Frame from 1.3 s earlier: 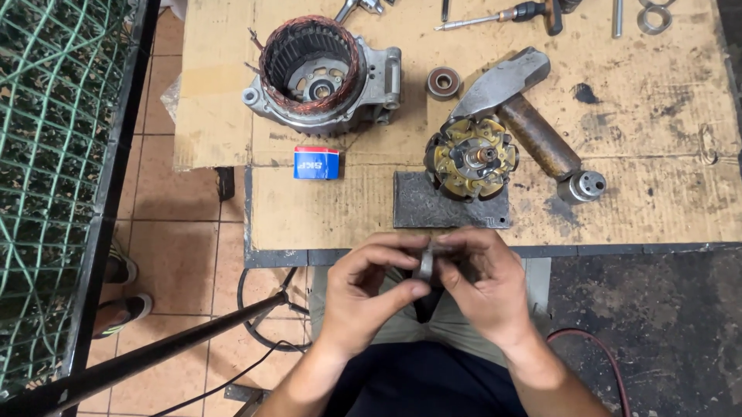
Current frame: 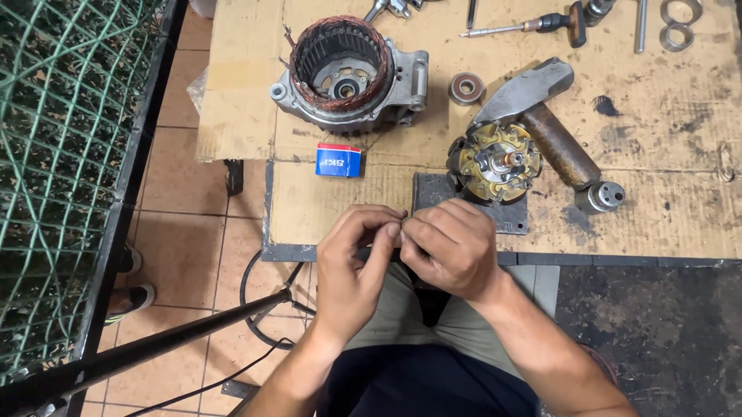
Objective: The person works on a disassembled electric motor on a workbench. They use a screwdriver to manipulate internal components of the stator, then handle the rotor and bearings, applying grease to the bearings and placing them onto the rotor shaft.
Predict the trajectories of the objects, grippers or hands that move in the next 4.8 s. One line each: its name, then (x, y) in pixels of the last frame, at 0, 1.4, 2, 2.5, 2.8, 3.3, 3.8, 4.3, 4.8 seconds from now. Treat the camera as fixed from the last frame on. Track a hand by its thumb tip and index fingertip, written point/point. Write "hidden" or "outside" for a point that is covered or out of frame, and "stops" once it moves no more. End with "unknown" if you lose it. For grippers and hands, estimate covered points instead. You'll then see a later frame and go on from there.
small silver bearing with black seal: (401, 232) hidden hidden (376, 213) (392, 222) (403, 234) hidden hidden hidden
clear plastic bearing wrapper: (402, 222) hidden hidden (388, 216) (392, 224) (404, 232) (410, 222) hidden hidden
left hand: (390, 223)/(398, 223) (375, 202)/(382, 211) (375, 203)/(381, 214) (370, 225)/(362, 196) (403, 244)/(382, 207) (416, 248)/(409, 209) (405, 234)/(409, 218) (397, 221)/(399, 215) (379, 208)/(386, 211)
right hand: (398, 227)/(404, 232) (387, 213)/(398, 229) (380, 220)/(395, 234) (389, 227)/(410, 205) (393, 240)/(400, 218) (413, 228)/(411, 237) (407, 234)/(408, 242) (399, 220)/(413, 238) (392, 212)/(404, 230)

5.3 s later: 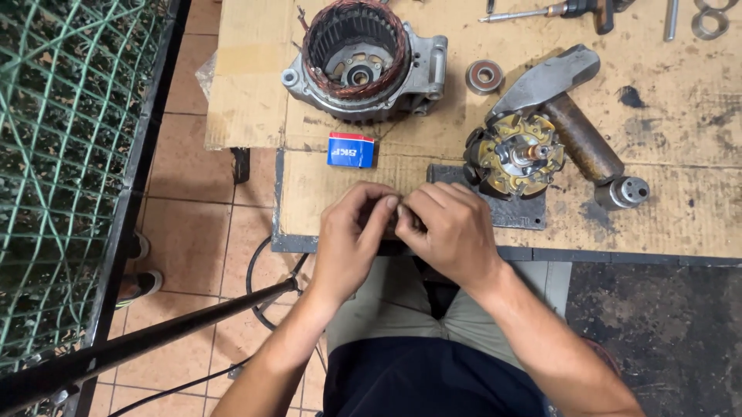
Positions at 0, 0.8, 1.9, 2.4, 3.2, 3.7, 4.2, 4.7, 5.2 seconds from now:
small silver bearing with black seal: hidden hidden (370, 189) (406, 207) (439, 222) (556, 255) (574, 244) (560, 175) (545, 150)
clear plastic bearing wrapper: hidden hidden (379, 206) (400, 203) (405, 219) outside hidden hidden hidden
left hand: (391, 197)/(398, 195) (381, 208)/(387, 210) (346, 171)/(356, 174) (391, 185)/(393, 180) (384, 198)/(393, 188) outside unknown
right hand: (404, 201)/(415, 214) (384, 210)/(394, 220) (406, 223)/(410, 225) (405, 212)/(405, 197) (453, 231)/(444, 212) (571, 264)/(576, 245) (565, 260)/(585, 226) (538, 191)/(580, 148) (523, 169)/(557, 123)

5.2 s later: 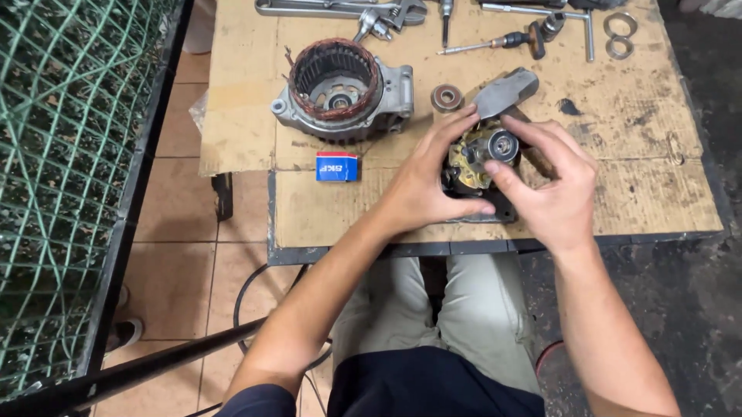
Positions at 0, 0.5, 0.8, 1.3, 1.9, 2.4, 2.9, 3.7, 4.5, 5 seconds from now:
small silver bearing with black seal: (502, 146) (494, 149) (493, 142) (503, 115) (500, 120) (499, 116) (497, 123) (495, 129) hidden hidden
rotor with yellowish fan and shaft: (479, 160) (477, 160) (477, 155) (485, 137) (481, 141) (481, 140) (481, 141) (482, 147) stops
larger bearing with orange-brown seal: (446, 98) (446, 98) (446, 98) (446, 98) (446, 98) (446, 98) (446, 98) (442, 85) (509, 111) (501, 121)
left hand: (492, 214)/(476, 116) (490, 203)/(472, 115) (494, 200)/(471, 108) (501, 181)/(476, 93) (499, 182)/(476, 93) stops
right hand: (486, 162)/(508, 122) (485, 170)/(495, 128) (489, 168)/(496, 121) (497, 135)/(501, 86) (506, 133)/(507, 82) (504, 133)/(510, 71) (500, 136)/(509, 82) (444, 108)/(438, 74) (516, 146)/(497, 87) (499, 158)/(487, 103)

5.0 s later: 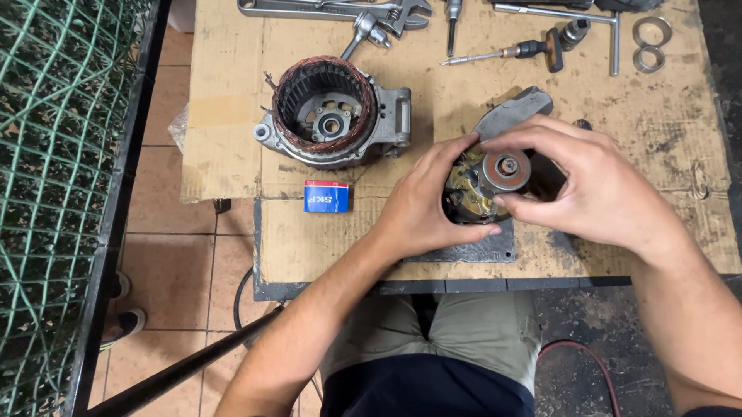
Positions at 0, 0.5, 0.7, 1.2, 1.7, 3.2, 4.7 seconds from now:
short steel socket: (574, 32) (574, 32) (574, 32) (574, 32) (574, 32) (574, 32) (517, 157)
right hand: (502, 209)/(492, 147) (501, 207)/(494, 144) (500, 208)/(493, 142) (593, 182)/(601, 114) (566, 251)/(590, 193) (589, 72)/(599, 26) (527, 187)/(516, 130)

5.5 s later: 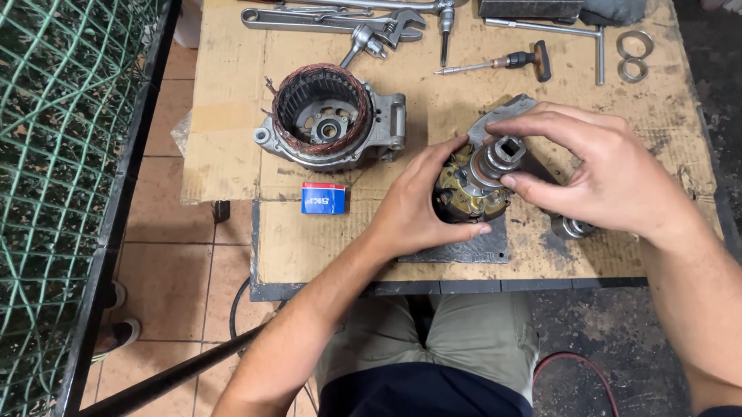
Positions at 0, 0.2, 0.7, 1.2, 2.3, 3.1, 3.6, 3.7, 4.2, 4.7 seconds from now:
short steel socket: (502, 155) (524, 136) (522, 147) (508, 154) (566, 81) stops
black and orange T-handle screwdriver: (507, 61) (507, 61) (507, 61) (507, 61) (507, 61) (481, 71) (512, 59) stops
right hand: (511, 189)/(498, 128) (523, 166)/(521, 109) (530, 178)/(530, 115) (521, 185)/(510, 104) (545, 101)/(553, 62) (480, 85)/(469, 64) (536, 36)/(533, 22) (562, 50)/(562, 33) (513, 200)/(532, 147) (466, 244)/(521, 178)

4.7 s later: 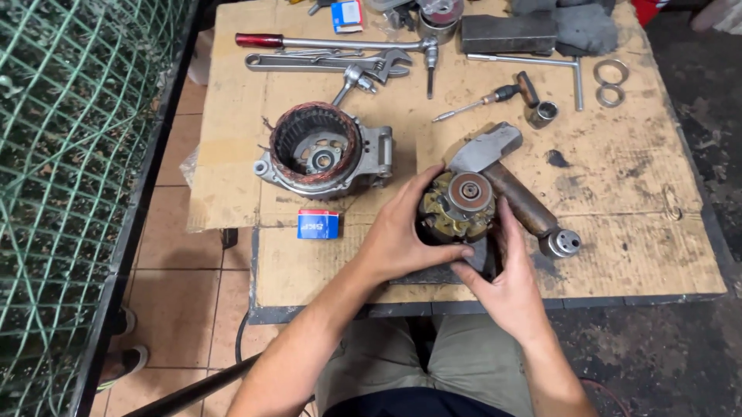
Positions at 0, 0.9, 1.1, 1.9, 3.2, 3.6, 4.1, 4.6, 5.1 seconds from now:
long steel tube: hidden hidden hidden hidden (446, 78) (515, 159) (506, 173) (503, 169) (503, 167)
left hand: (466, 253)/(443, 164) (469, 259)/(447, 168) (469, 259)/(451, 166) (469, 254)/(456, 165) (469, 257)/(452, 166) (467, 261)/(450, 168) (468, 262)/(447, 169) (485, 263)/(465, 155) (500, 219)/(488, 169)
right hand: (459, 266)/(507, 201) (515, 244)/(531, 196) (536, 194)/(541, 158) (487, 60)/(483, 13) (454, 62)/(448, 53) (538, 155)/(524, 125) (505, 179)/(510, 136) (506, 181)/(507, 128) (505, 179)/(499, 116)

